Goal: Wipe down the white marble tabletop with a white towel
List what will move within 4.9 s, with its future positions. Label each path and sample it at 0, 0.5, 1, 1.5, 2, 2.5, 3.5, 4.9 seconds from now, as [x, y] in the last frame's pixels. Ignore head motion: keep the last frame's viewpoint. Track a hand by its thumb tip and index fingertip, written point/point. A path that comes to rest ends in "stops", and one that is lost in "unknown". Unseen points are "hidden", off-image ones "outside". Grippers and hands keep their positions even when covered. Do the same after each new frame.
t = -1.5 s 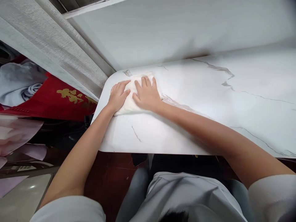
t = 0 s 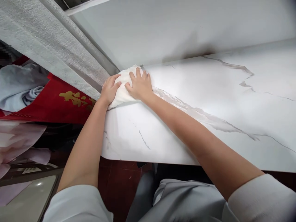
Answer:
white towel: [125, 86] [126, 80] [128, 81] [145, 119] [165, 137] [161, 84] [174, 82] [211, 88]
left hand: [119, 83]/[122, 75] [120, 73]/[120, 68] [122, 76]/[123, 70] [138, 113]/[137, 101] [158, 131]/[156, 115] [156, 78]/[155, 70] [169, 77]/[167, 69] [210, 79]/[212, 69]
right hand: [128, 82]/[132, 74] [128, 72]/[131, 65] [132, 75]/[133, 68] [151, 112]/[149, 103] [169, 134]/[168, 115] [163, 76]/[163, 70] [179, 77]/[177, 71] [219, 80]/[216, 72]

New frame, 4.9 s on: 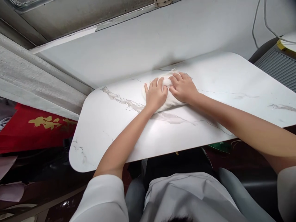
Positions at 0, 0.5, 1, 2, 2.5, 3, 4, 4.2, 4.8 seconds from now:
white towel: [168, 93] [166, 78] [166, 77] [203, 125] [211, 108] [199, 72] [207, 73] [217, 88] [251, 124]
left hand: [163, 86]/[164, 79] [161, 70]/[162, 66] [160, 69]/[161, 65] [200, 121]/[192, 106] [209, 102]/[203, 90] [201, 61]/[195, 58] [206, 67]/[202, 61] [215, 83]/[211, 73] [253, 122]/[245, 104]
right hand: [170, 86]/[169, 80] [167, 68]/[168, 67] [168, 67]/[168, 65] [206, 121]/[202, 105] [214, 100]/[209, 89] [203, 64]/[200, 59] [212, 66]/[209, 60] [224, 81]/[219, 72] [262, 119]/[256, 103]

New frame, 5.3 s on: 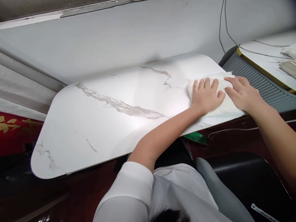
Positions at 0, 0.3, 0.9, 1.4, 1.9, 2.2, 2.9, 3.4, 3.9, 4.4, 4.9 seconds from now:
white towel: [220, 97] [215, 77] [200, 63] [199, 62] [201, 91] [202, 114] [183, 90] [171, 68] [172, 68] [172, 96] [169, 125]
left hand: [218, 90]/[216, 82] [212, 73]/[211, 67] [201, 54]/[196, 50] [198, 56]/[196, 50] [200, 84]/[197, 75] [201, 113]/[195, 97] [183, 83]/[179, 76] [175, 57]/[171, 57] [170, 61]/[169, 56] [169, 90]/[167, 81] [166, 124]/[161, 110]
right hand: [226, 88]/[224, 79] [219, 70]/[217, 64] [203, 50]/[203, 50] [204, 54]/[201, 50] [206, 82]/[206, 72] [206, 110]/[204, 91] [186, 82]/[182, 73] [175, 60]/[173, 58] [175, 62]/[172, 56] [174, 89]/[173, 79] [170, 121]/[167, 106]

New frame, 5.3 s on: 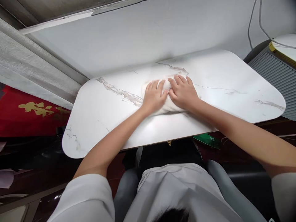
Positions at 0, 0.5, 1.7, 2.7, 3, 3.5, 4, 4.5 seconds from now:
white towel: [168, 96] [159, 74] [161, 110] [137, 82] [135, 79] [132, 79] [135, 114] [133, 132]
left hand: [165, 90]/[165, 82] [155, 67]/[157, 61] [157, 104]/[157, 94] [133, 78]/[134, 71] [131, 72]/[132, 67] [128, 74]/[129, 68] [130, 109]/[130, 99] [128, 129]/[130, 115]
right hand: [170, 89]/[168, 80] [160, 64]/[159, 62] [163, 104]/[162, 92] [140, 76]/[141, 72] [138, 71]/[139, 68] [134, 74]/[135, 68] [134, 112]/[135, 98] [133, 132]/[131, 115]

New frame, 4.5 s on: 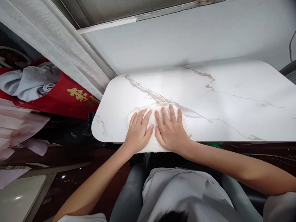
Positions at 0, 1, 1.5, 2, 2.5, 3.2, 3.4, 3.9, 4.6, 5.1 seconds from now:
white towel: [155, 128] [134, 82] [133, 80] [126, 86] [117, 114] [114, 116] [116, 103] [128, 84] [132, 85] [139, 117]
left hand: [151, 124]/[154, 111] [130, 77]/[132, 73] [130, 73]/[132, 69] [124, 83]/[126, 77] [112, 109]/[115, 100] [109, 110]/[112, 101] [112, 98]/[115, 91] [125, 79]/[126, 73] [129, 81]/[130, 75] [135, 112]/[135, 102]
right hand: [155, 128]/[155, 111] [141, 74]/[141, 74] [138, 71]/[140, 69] [127, 86]/[131, 76] [114, 116]/[119, 101] [110, 113]/[116, 101] [115, 98]/[118, 92] [129, 76]/[130, 73] [133, 80]/[135, 76] [140, 114]/[140, 103]

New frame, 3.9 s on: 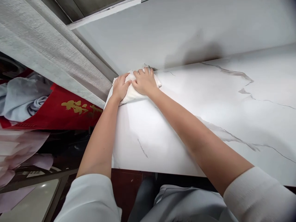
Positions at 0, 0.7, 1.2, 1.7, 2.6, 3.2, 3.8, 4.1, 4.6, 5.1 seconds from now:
white towel: [133, 88] [137, 89] [148, 133] [161, 151] [168, 80] [170, 79] [191, 123] [208, 152] [205, 124] [196, 81]
left hand: [129, 82]/[130, 74] [134, 84]/[135, 76] [143, 128]/[143, 114] [156, 145]/[156, 128] [165, 74]/[165, 67] [167, 73]/[166, 66] [186, 114]/[184, 101] [202, 144]/[200, 124] [202, 117]/[203, 102] [193, 75]/[194, 67]
right hand: [134, 79]/[135, 75] [139, 84]/[140, 78] [151, 131]/[149, 115] [165, 151]/[160, 131] [172, 74]/[169, 69] [176, 72]/[172, 67] [199, 118]/[192, 103] [216, 151]/[204, 128] [210, 121]/[205, 105] [201, 75]/[197, 68]

